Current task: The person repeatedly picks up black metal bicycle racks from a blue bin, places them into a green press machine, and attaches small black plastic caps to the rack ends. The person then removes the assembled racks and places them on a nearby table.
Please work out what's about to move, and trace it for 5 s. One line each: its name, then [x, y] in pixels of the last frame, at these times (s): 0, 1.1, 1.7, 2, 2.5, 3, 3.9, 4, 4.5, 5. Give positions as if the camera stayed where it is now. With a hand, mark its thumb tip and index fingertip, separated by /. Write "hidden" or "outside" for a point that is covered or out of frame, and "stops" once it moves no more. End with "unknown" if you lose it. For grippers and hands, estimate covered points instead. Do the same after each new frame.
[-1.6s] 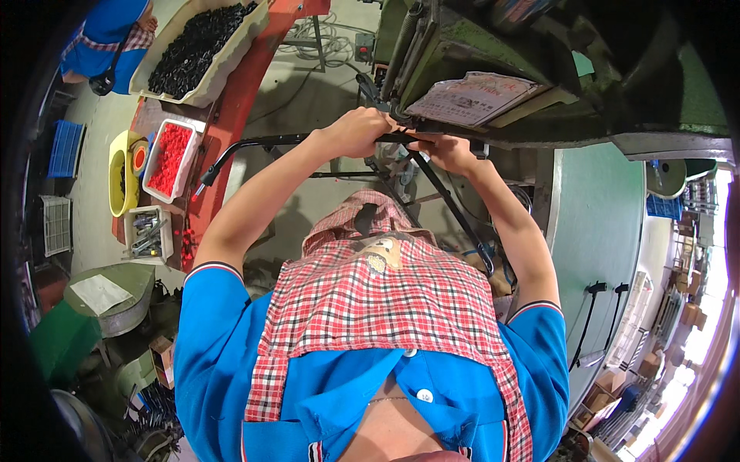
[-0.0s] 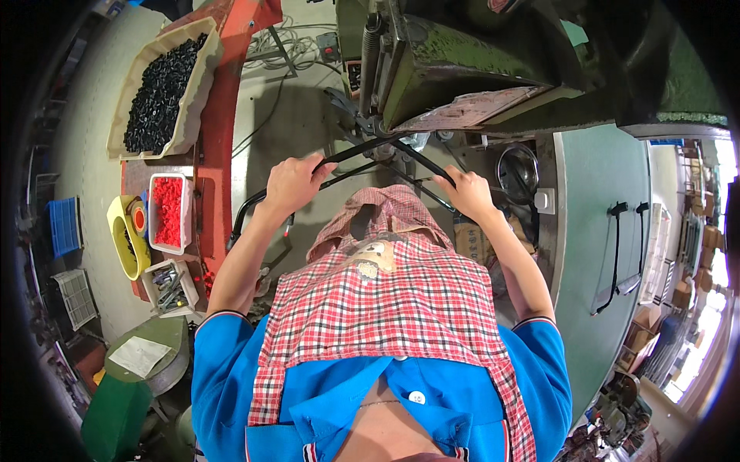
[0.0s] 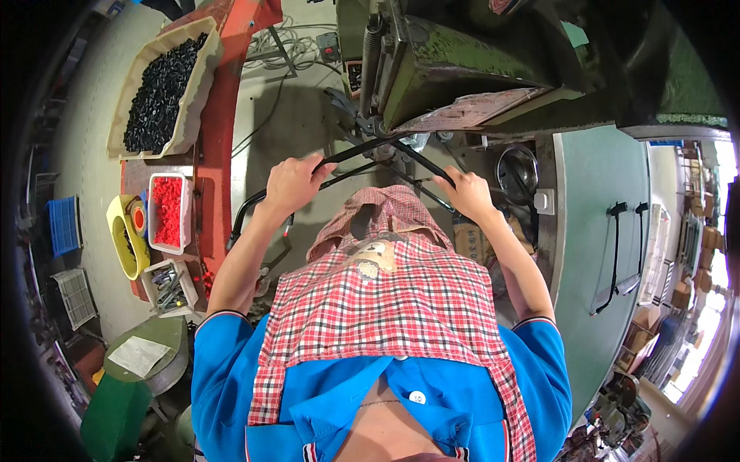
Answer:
black metal rack assembly with crossed legs: [387, 150] [473, 245] [603, 71] stops
thin black pin: hidden hidden hidden hidden hidden hidden [398, 169] [402, 152] [410, 132] [419, 127]
left hand: [330, 167]/[316, 167] [465, 282]/[451, 267] [539, 235]/[549, 224] [420, 263]/[417, 254] [344, 277]/[340, 274] [340, 232]/[339, 223] [381, 180]/[383, 180] [347, 191]/[351, 193] [221, 277]/[223, 277] [228, 251]/[216, 257]
right hand: [436, 181]/[449, 175] [533, 330]/[545, 327] [555, 212]/[559, 197] [478, 201]/[475, 190] [412, 126]/[415, 122] [409, 129]/[412, 128] [409, 166]/[409, 171] [409, 147]/[407, 149] [414, 126]/[409, 124] [418, 126]/[413, 128]

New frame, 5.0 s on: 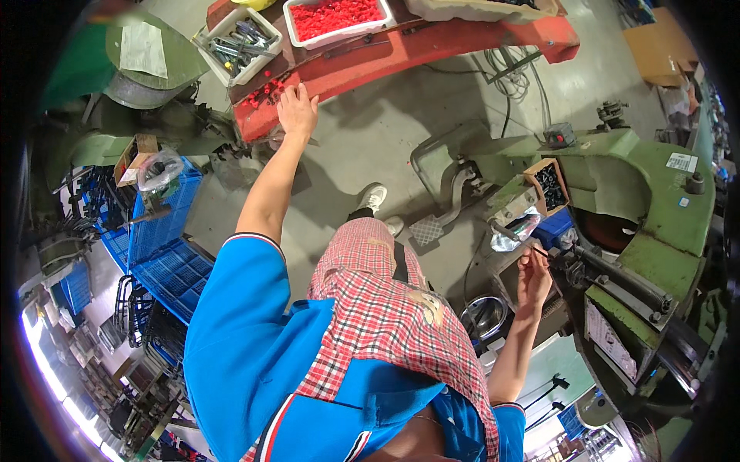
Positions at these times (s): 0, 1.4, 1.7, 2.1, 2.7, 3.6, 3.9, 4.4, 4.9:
black U-shaped tube frame with plastic end brackets: [546, 398] [546, 398] [546, 398] [546, 398] [527, 402] [210, 350] [180, 323] [145, 281] [142, 279]
black metal rack frame with crossbars: hidden hidden hidden hidden hidden [124, 330] [124, 330] [115, 317] [122, 309]
left hand: [315, 97]/[303, 85] [132, 223]/[130, 214] [137, 205]/[139, 205] [226, 230]/[223, 231] [280, 303]/[275, 308] [217, 345]/[219, 341] [176, 335]/[179, 330] [117, 297]/[122, 298] [117, 294]/[121, 307]
right hand: [539, 250]/[533, 244] [473, 252]/[487, 244] [448, 307]/[462, 302] [510, 379]/[517, 384] [520, 380]/[515, 388] [218, 352]/[233, 357] [192, 310]/[207, 313] [161, 277]/[170, 280] [151, 281]/[159, 285]

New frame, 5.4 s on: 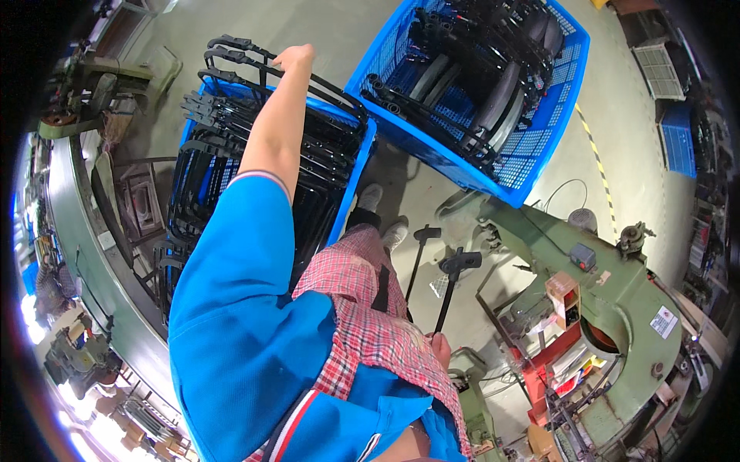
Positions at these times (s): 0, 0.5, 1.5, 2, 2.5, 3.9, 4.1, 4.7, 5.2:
black U-shaped tube frame with plastic end brackets: [437, 295] [443, 315] [511, 389] [536, 380] [536, 369] [529, 356] [520, 367] [525, 379] [530, 381]
black metal rack frame with crossbars: [289, 79] [265, 124] [505, 373] [529, 362] [525, 353] [517, 342] [521, 361] [519, 369] [525, 367]
left hand: [304, 60]/[286, 59] [167, 99]/[189, 86] [500, 361]/[495, 351] [527, 358]/[525, 350] [524, 352]/[521, 343] [557, 344]/[559, 343] [536, 366]/[541, 363] [529, 364]/[536, 358] [528, 352]/[537, 340]
right hand: [439, 334]/[429, 337] [444, 337]/[435, 339] [493, 378]/[520, 373] [518, 372]/[521, 371] [517, 366]/[533, 358] [512, 358]/[528, 349] [516, 358]/[523, 350] [516, 359]/[534, 348] [517, 371]/[521, 365]

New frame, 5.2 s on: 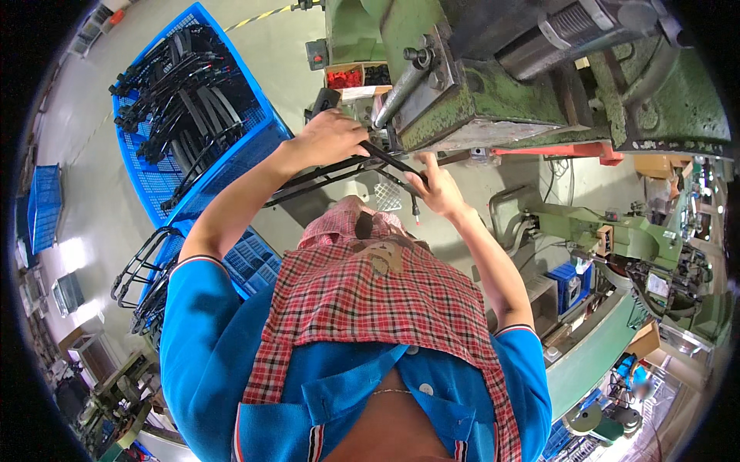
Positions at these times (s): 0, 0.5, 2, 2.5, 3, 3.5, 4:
black metal rack frame with crossbars: [330, 177] [330, 178] [325, 171] [337, 182] [333, 185] [323, 196] [327, 200]
left hand: [364, 155]/[358, 139] [380, 152]/[374, 136] [332, 163]/[312, 161] [349, 85]/[355, 88] [349, 69]/[345, 66] [391, 153]/[389, 139] [377, 159]/[375, 132]
right hand: [408, 174]/[417, 163] [420, 178]/[428, 186] [419, 180]/[429, 191] [420, 188]/[429, 197] [417, 187]/[428, 198] [414, 186]/[422, 197] [414, 186]/[422, 196]

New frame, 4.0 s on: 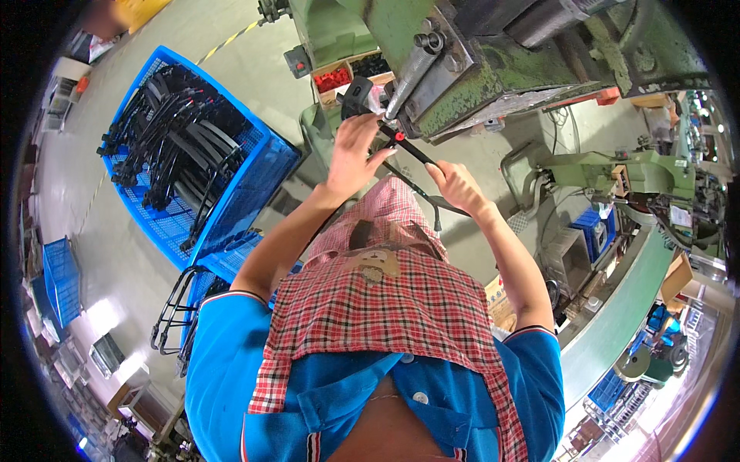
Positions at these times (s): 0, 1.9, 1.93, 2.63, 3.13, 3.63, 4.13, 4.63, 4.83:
black U-shaped tube frame with plastic end brackets: [416, 156] [643, 205] [617, 141] [601, 201] [601, 193] [604, 185] [578, 185] [590, 188] [593, 182]
black metal rack frame with crossbars: [347, 202] [516, 211] [528, 211] [599, 246] [610, 224] [615, 215] [608, 215] stops
small red plastic cap: [399, 136] [503, 141] [515, 141] hidden hidden hidden hidden hidden hidden
left hand: [387, 150]/[378, 125] [479, 226]/[475, 230] [492, 222]/[489, 224] [578, 254]/[578, 249] [608, 189]/[613, 188] [618, 181]/[620, 178] [622, 198]/[618, 190] [614, 178]/[615, 177] [628, 188]/[630, 182]
right hand: [428, 168]/[439, 176] [584, 230]/[593, 223] [589, 242]/[602, 239] [606, 241]/[610, 243] [618, 223]/[626, 222] [622, 217]/[627, 210] [601, 223]/[604, 217] [608, 218]/[612, 215] [611, 215]/[614, 211]

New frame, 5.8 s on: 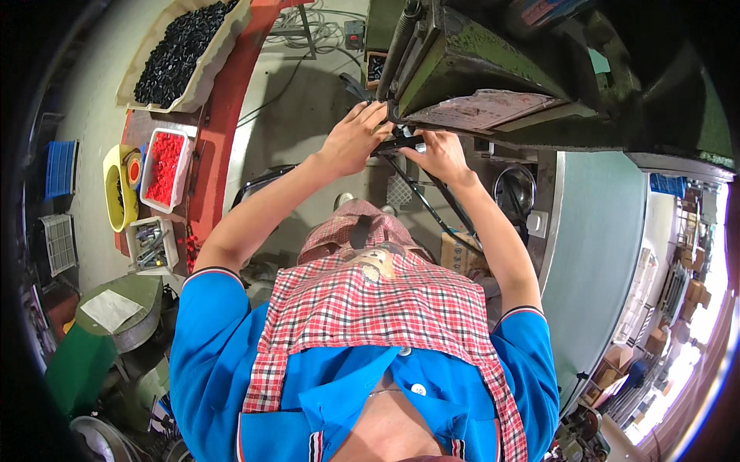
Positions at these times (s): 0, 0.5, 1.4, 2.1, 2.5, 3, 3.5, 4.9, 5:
black U-shaped tube frame with plastic end brackets: [318, 165] [308, 143] [345, 143] [344, 145] [345, 143] [408, 227] [670, 262] hidden hidden
black metal rack frame with crossbars: [422, 179] [424, 183] [414, 168] [411, 165] [412, 165] [483, 274] [668, 357] [572, 188] [572, 188]
left hand: [367, 152]/[387, 123] [370, 135]/[389, 123] [343, 142]/[327, 145] [341, 143]/[328, 153] [343, 141]/[324, 152] [369, 235]/[355, 228] [664, 243]/[678, 236] [320, 228]/[317, 225] [320, 227]/[317, 224]
right hand: [405, 148]/[414, 125] [412, 142]/[405, 128] [435, 192]/[443, 175] [442, 188]/[446, 180] [444, 190]/[447, 181] [456, 288]/[465, 273] [635, 323]/[648, 321] [424, 135]/[424, 134] [422, 134]/[422, 134]

